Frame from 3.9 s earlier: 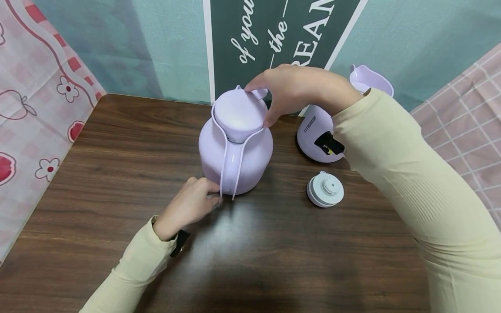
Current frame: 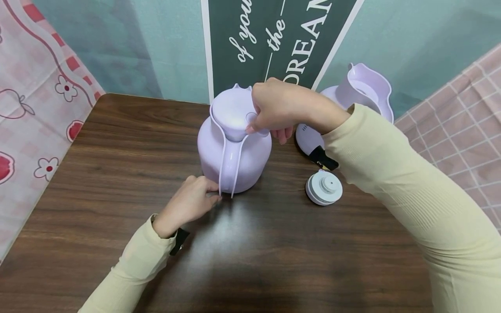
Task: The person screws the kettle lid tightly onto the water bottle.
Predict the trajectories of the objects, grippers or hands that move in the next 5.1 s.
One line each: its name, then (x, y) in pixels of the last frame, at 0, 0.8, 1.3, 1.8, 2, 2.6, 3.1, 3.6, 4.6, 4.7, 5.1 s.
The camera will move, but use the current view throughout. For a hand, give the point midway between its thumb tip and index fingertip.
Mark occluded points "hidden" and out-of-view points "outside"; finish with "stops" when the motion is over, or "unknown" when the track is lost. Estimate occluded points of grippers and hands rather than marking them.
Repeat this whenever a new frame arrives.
left hand: (222, 202) (221, 203) (221, 202) (221, 202) (221, 201) (223, 192) (208, 174) (208, 169) stops
right hand: (265, 130) (261, 130) (259, 129) (259, 129) (258, 129) (264, 128) (289, 129) (276, 167) (265, 170) stops

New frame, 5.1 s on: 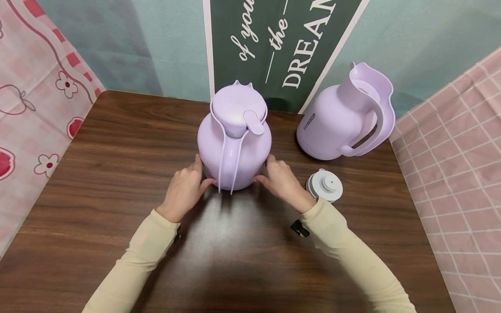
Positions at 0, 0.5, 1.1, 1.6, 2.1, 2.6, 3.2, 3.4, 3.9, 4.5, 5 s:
lilac kettle lid with lever: (238, 105) (233, 100) (233, 100) (233, 100) (231, 100) (221, 91) (210, 78) (207, 76) (201, 70) (197, 66) (198, 66)
lilac thermos kettle: (234, 150) (231, 145) (230, 145) (230, 144) (228, 144) (220, 136) (211, 125) (209, 122) (204, 117) stops
left hand: (210, 169) (207, 164) (217, 187) (221, 189) (217, 189) (207, 179) (196, 166) (193, 162) (186, 156) (184, 152) (185, 152)
right hand: (264, 170) (260, 165) (260, 168) (258, 171) (257, 171) (250, 167) (242, 154) (238, 152) (232, 146) (230, 143) (231, 141)

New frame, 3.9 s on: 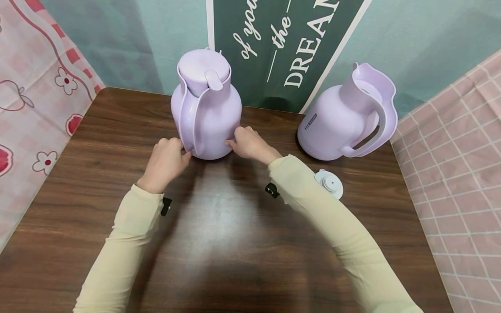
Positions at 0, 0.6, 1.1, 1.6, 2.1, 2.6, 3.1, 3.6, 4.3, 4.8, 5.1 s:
left hand: (188, 155) (186, 150) (187, 150) (191, 154) (211, 172) (235, 177) (254, 185) (274, 181) (291, 183) (291, 179) (290, 176)
right hand: (234, 144) (231, 142) (233, 140) (251, 138) (269, 147) (289, 159) (311, 168) (336, 175) (374, 158) (371, 149) (371, 149)

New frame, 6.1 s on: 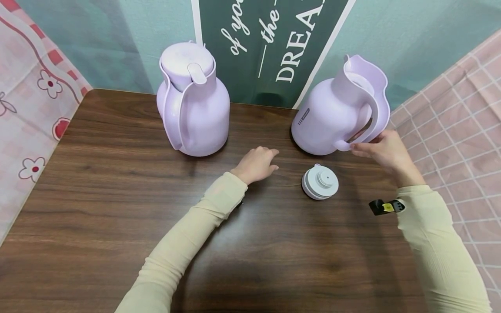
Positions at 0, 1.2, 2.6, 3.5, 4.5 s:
lilac thermos kettle: (333, 110) (317, 115) (293, 128) (282, 138) (271, 144)
left hand: (284, 159) (277, 156) (265, 150) (255, 151) (244, 156)
right hand: (360, 143) (343, 148) (314, 170) (302, 185) (291, 193)

